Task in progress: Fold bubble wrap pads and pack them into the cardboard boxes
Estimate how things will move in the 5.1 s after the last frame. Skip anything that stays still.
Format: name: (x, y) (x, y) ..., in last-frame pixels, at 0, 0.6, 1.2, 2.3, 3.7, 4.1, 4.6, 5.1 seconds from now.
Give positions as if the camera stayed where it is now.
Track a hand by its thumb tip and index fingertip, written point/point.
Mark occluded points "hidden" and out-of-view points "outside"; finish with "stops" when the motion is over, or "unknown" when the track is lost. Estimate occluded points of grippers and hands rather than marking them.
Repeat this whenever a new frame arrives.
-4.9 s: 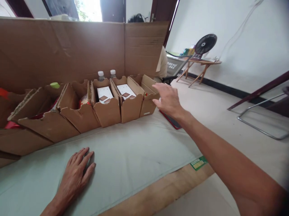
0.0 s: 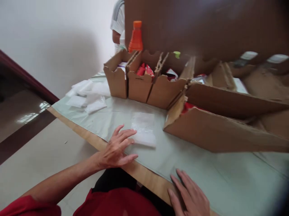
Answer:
bubble wrap sheet: (144, 129) (144, 135) (141, 140) (168, 157) (168, 163) (150, 159) (145, 135) (147, 130)
left hand: (136, 151)/(135, 144) (135, 139)/(138, 133) (137, 125)/(134, 124) (135, 148)/(135, 138) (142, 136)/(141, 133) (137, 120)/(140, 111) (146, 132)/(149, 126) (136, 141)/(140, 133)
right hand: (173, 192)/(172, 177) (153, 157)/(155, 141) (146, 156)/(145, 146) (225, 174)/(209, 163) (205, 174)/(202, 176) (178, 185)/(168, 170) (150, 164)/(144, 155) (156, 160)/(153, 150)

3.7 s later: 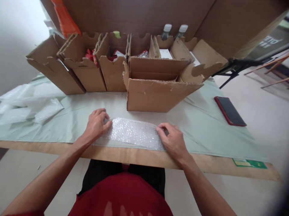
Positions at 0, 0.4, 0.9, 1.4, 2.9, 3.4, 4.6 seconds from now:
bubble wrap sheet: (134, 133) (116, 136) (107, 119) (109, 114) (106, 115) (108, 120) (110, 128)
left hand: (109, 121)/(108, 120) (95, 108)/(97, 99) (106, 115)/(109, 109) (102, 127)/(105, 119) (101, 128)/(103, 121) (102, 128)/(104, 121) (99, 137)/(92, 126)
right hand: (158, 128)/(158, 131) (139, 145)/(132, 138) (118, 141)/(113, 136) (121, 136)/(119, 129) (115, 129)/(110, 126) (116, 130)/(113, 124) (121, 129)/(117, 128)

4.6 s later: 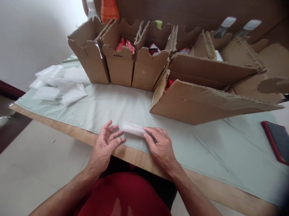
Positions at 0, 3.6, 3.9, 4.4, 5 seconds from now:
cardboard box of snack packets: (208, 91) (176, 86) (185, 135) outside outside
bubble wrap sheet: (134, 130) hidden (143, 133) stops
left hand: (120, 135)/(113, 121) (146, 115)/(132, 100) (146, 144)/(138, 141) (202, 197)/(198, 151) (247, 214)/(270, 193)
right hand: (144, 133)/(140, 130) (189, 121)/(189, 112) (190, 155)/(186, 156) outside outside

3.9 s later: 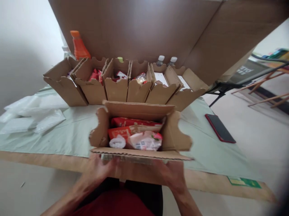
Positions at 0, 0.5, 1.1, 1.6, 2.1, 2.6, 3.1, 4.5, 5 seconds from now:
cardboard box of snack packets: (138, 135) (198, 133) (252, 127) (237, 102) (229, 89) stops
cardboard box with white carton: (187, 88) (187, 88) (187, 88) (187, 88) (187, 88) (192, 98) (228, 159) hidden (146, 103)
bubble wrap sheet: (18, 125) hidden hidden hidden hidden hidden hidden (14, 120) (10, 121)
left hand: (119, 151)/(115, 150) (169, 184)/(158, 146) (204, 189)/(212, 166) (169, 168)/(178, 163) (166, 168)/(177, 164) (162, 148)/(169, 137) (171, 140)/(168, 119) (32, 121)/(32, 116) (10, 121)/(15, 119)
right hand: (153, 151)/(153, 154) (233, 136)/(208, 119) (242, 148)/(227, 139) (217, 124)/(217, 121) (220, 112)/(220, 109) (197, 109)/(192, 108) (262, 210)/outside unknown

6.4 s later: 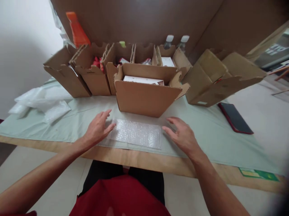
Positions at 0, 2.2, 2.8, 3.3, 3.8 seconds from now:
bubble wrap sheet: (135, 133) (19, 111) stops
bubble wrap sheet: (58, 94) (58, 94) (58, 89) (68, 107) (124, 151)
left hand: (113, 124)/(112, 112) (17, 97)/outside (54, 90)/(56, 90) (40, 101)/(50, 102) (115, 141)/(120, 141)

